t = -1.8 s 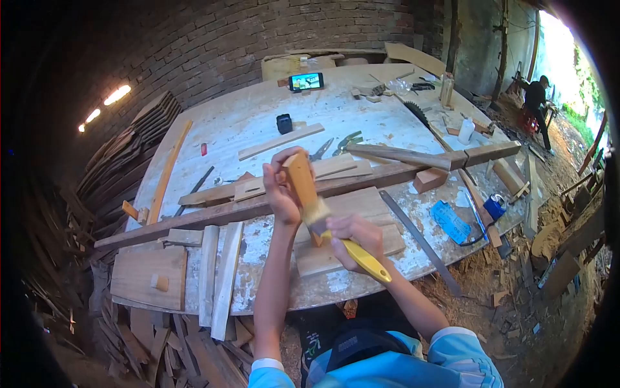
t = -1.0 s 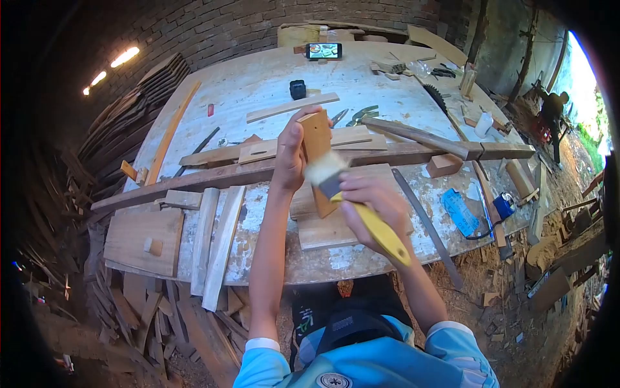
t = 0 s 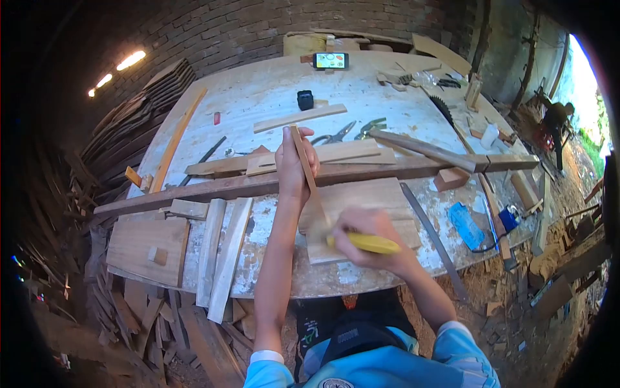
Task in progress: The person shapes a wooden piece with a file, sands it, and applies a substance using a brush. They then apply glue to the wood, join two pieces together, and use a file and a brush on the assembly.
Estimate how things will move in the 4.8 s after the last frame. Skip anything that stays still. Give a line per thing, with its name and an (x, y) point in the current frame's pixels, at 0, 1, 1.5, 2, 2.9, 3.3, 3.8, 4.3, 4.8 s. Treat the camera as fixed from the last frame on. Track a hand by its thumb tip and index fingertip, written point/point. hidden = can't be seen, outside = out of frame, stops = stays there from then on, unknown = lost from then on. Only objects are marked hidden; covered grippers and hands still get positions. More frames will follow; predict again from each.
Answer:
short flat wooden slat: (308, 177) (315, 177) (305, 193) (304, 193) (294, 187) (349, 194) (270, 216) (258, 240) (259, 237)
yellow-handled paintbrush: (354, 240) (369, 177) (345, 157) (345, 145) (340, 263) (364, 264) (382, 213) (394, 197) (334, 237)
left hand: (286, 126)/(313, 133) (277, 130)/(297, 127) (263, 133)/(311, 127) (253, 146)/(305, 124) (248, 146)/(298, 114) (359, 205)/(376, 202) (291, 216)/(276, 190) (272, 232)/(258, 222) (272, 233)/(259, 220)
right hand: (337, 234)/(339, 234) (348, 179)/(348, 180) (320, 152)/(319, 148) (320, 136)/(315, 137) (331, 265)/(327, 260) (351, 273)/(348, 268) (380, 218)/(373, 208) (398, 212)/(396, 203) (327, 283)/(324, 244)

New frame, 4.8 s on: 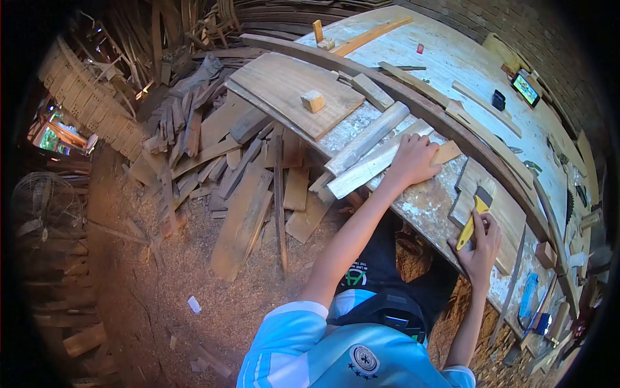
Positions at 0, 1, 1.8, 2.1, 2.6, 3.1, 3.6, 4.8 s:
yellow-handled paintbrush: (476, 213) (487, 202) stops
long golden wooden stick: (370, 35) (376, 33) (377, 35) (396, 35) (419, 69) (425, 85) (423, 87) (415, 84)
left hand: (439, 168)/(435, 151) (349, 50)/(343, 46) (363, 53)/(350, 48) (412, 47)/(396, 48) (454, 92)/(440, 93) (461, 127)/(449, 130) (454, 128)/(436, 132) (466, 114)/(452, 102)
right hand: (451, 241)/(477, 211) (464, 235)/(471, 216) (462, 238)/(468, 220) (465, 237)/(471, 218) (468, 239)/(475, 216) (470, 241)/(478, 218) (470, 241)/(478, 218) (476, 233)/(483, 221)

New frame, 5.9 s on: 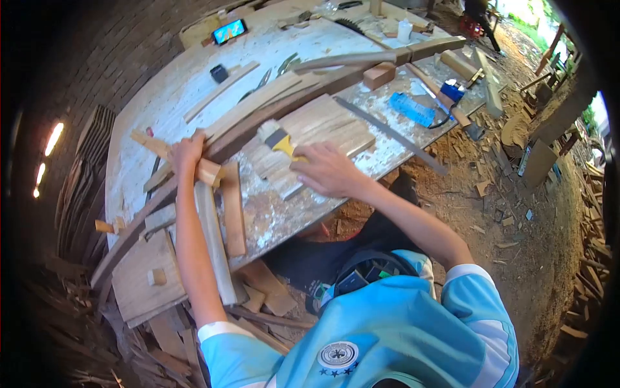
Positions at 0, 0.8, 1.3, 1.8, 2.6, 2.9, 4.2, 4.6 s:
long golden wooden stick: (174, 156) (170, 157) (167, 169) (197, 201) (191, 196) stops
left hand: (201, 134)/(190, 143) (180, 154)/(166, 154) (163, 167)/(171, 164) (217, 218)/(212, 214) (205, 228)/(198, 228) (206, 227)/(200, 236) (316, 273)/(320, 273) (309, 261)/(313, 262)
right hand: (301, 180)/(297, 168) (314, 172)/(306, 160) (323, 153)/(318, 141) (318, 154)/(314, 143) (317, 152)/(308, 143) (315, 155)/(306, 145) (299, 171)/(298, 150) (302, 164)/(305, 147)

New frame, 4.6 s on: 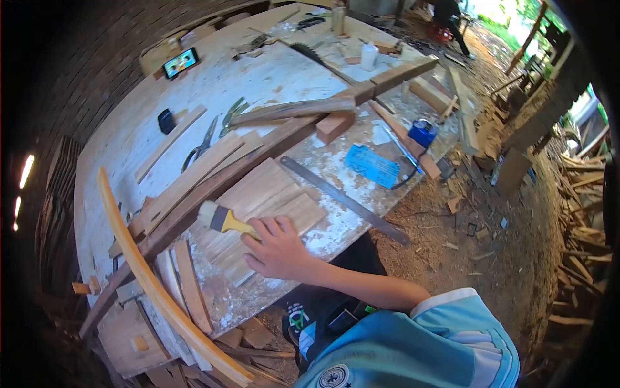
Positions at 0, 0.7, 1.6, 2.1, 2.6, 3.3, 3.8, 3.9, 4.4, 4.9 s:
yellow-handled paintbrush: (233, 224) (233, 224) (234, 222) (349, 157) (367, 164) stops
long golden wooden stick: (147, 281) (147, 281) (155, 291) (166, 277) (167, 212) (167, 233) (169, 217) (166, 221) (166, 221) (173, 214)
long flat metal file: (345, 200) (345, 200) (345, 200) (345, 200) (342, 190) (301, 201) (221, 189) (212, 200) (198, 207) (229, 232)
left hand: (276, 314)/(281, 312) (253, 342)/(256, 338) (168, 286)/(139, 281) (140, 250)/(155, 259) (141, 190)/(143, 202) (201, 245)/(169, 239) (203, 228)/(191, 225) (199, 232)/(191, 228) (197, 236)/(187, 230) (193, 236)/(187, 228)
right hand: (249, 256)/(250, 237) (250, 256)/(251, 237) (255, 254)/(248, 240) (365, 201)/(355, 186) (397, 239)/(389, 224) (335, 277)/(326, 271) (277, 251)/(274, 239) (273, 254)/(268, 241) (257, 260)/(239, 234) (295, 285)/(266, 262)

